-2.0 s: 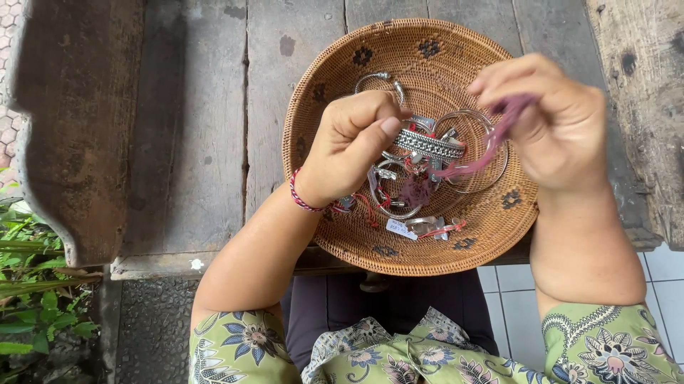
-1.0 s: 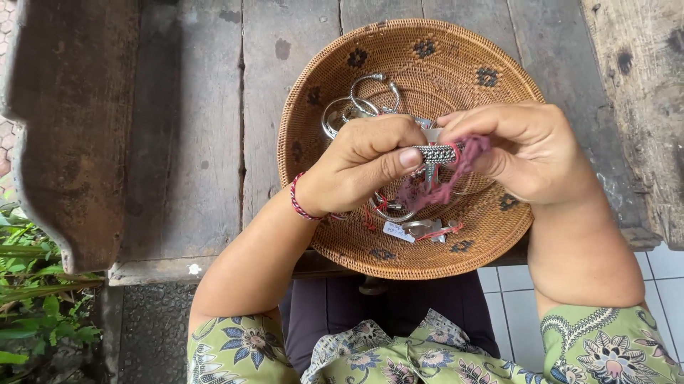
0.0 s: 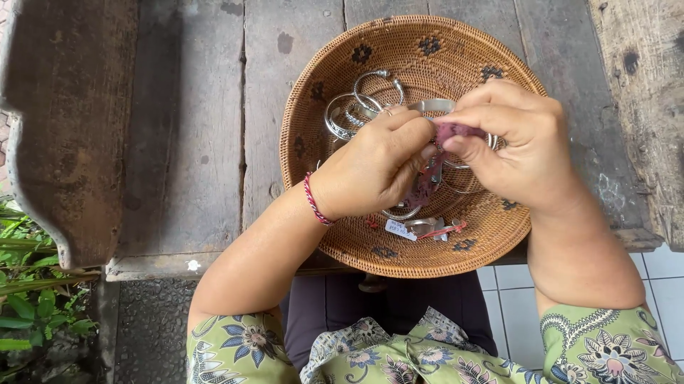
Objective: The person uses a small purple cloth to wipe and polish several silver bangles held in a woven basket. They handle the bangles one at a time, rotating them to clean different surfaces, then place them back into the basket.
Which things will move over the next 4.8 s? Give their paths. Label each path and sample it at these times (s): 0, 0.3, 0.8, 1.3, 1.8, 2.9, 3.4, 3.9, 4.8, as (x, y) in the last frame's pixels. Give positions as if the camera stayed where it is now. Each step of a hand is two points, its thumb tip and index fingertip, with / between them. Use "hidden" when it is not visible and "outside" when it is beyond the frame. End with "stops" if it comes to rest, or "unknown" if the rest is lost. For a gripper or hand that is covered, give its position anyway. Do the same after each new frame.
small purple cloth: (451, 135) (462, 149) (454, 133) (453, 138) (465, 126) (459, 117) (447, 132) (443, 140) (453, 125)
left hand: (432, 149)/(423, 154) (437, 160)/(443, 158) (430, 146)/(423, 155) (425, 147)/(433, 148) (432, 145)/(431, 145) (441, 158)/(426, 164) (433, 147)/(426, 153) (428, 141)/(421, 150) (433, 150)/(415, 159)
right hand: (443, 142)/(441, 120) (451, 148)/(455, 148) (444, 144)/(447, 103) (453, 140)/(444, 115) (452, 137)/(456, 120) (460, 118)/(469, 115) (446, 143)/(444, 124) (432, 135)/(434, 113) (455, 133)/(450, 126)

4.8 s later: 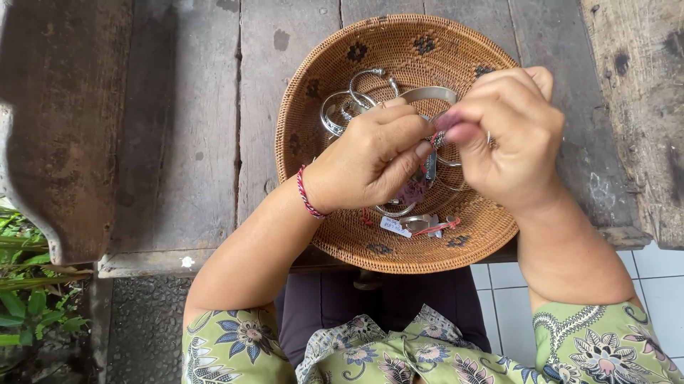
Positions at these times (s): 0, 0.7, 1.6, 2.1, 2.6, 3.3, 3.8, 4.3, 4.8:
small purple cloth: (448, 122) (508, 85) (445, 128) (445, 126) (444, 135) (457, 124) (440, 139) (455, 111) (447, 127)
wide patterned silver bangle: (431, 115) (446, 122) (432, 115) (433, 120) (430, 117) (439, 126) (421, 118) (428, 123) (423, 127)
left hand: (428, 146)/(409, 155) (425, 148)/(431, 151) (431, 148)/(421, 153) (423, 146)/(412, 157) (421, 143)/(407, 155) (429, 151)/(430, 151) (425, 145)/(416, 159) (432, 151)/(428, 156) (434, 157)/(403, 165)
right hand: (449, 129)/(444, 123) (519, 93)/(494, 102) (445, 131)/(454, 125) (449, 141)/(450, 130) (442, 140)/(435, 119) (458, 135)/(456, 129) (441, 147)/(426, 122) (464, 126)/(459, 114) (463, 138)/(460, 126)

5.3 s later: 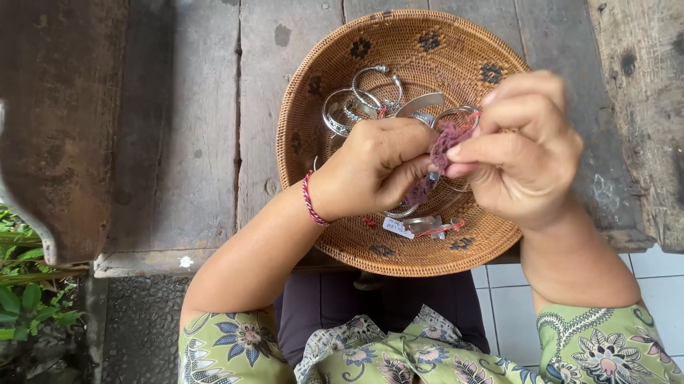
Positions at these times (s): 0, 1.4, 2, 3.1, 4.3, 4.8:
small purple cloth: (449, 145) (481, 119) (465, 127) (434, 149) (461, 119) (457, 131)
wide patterned silver bangle: (430, 124) (449, 137) (446, 139) (430, 128) (441, 135) (438, 139)
left hand: (437, 159)/(421, 168) (437, 164)/(412, 173) (439, 161)/(412, 171) (415, 159)/(409, 165) (436, 153)/(404, 164) (438, 159)/(408, 168)
right hand: (451, 171)/(451, 150) (504, 134)/(498, 120) (488, 139)/(484, 122) (445, 168)/(443, 148) (474, 136)/(478, 121) (472, 148)/(475, 128)

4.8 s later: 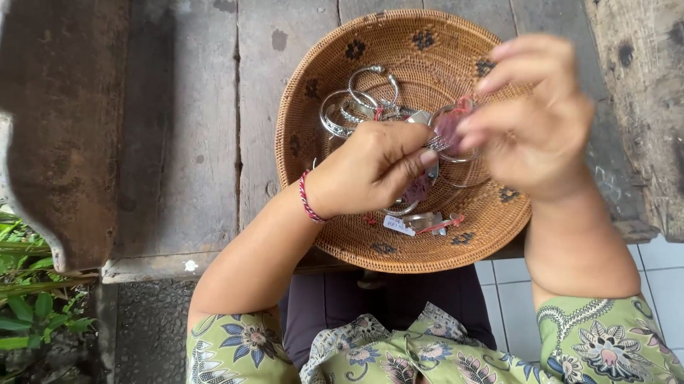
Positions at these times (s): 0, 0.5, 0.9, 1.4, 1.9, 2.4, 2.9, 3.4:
small purple cloth: (450, 128) (526, 83) (449, 141) (456, 117) (439, 134) (438, 133) (438, 133) (439, 141)
wide patterned silver bangle: (432, 137) (455, 127) (436, 146) (441, 144) (431, 146) (425, 139) (414, 136) (419, 139)
left hand: (432, 156)/(404, 166) (428, 158)/(422, 166) (425, 151)/(414, 166) (431, 157)/(401, 167) (433, 156)/(410, 160) (425, 149)/(390, 161) (408, 139)/(397, 153) (419, 145)/(406, 156)
right hand: (466, 144)/(468, 124) (550, 84)/(549, 74) (459, 158)/(458, 133) (466, 115)/(462, 116) (443, 135)/(454, 142) (439, 139)/(435, 124) (438, 140)/(428, 114) (437, 139)/(429, 119)

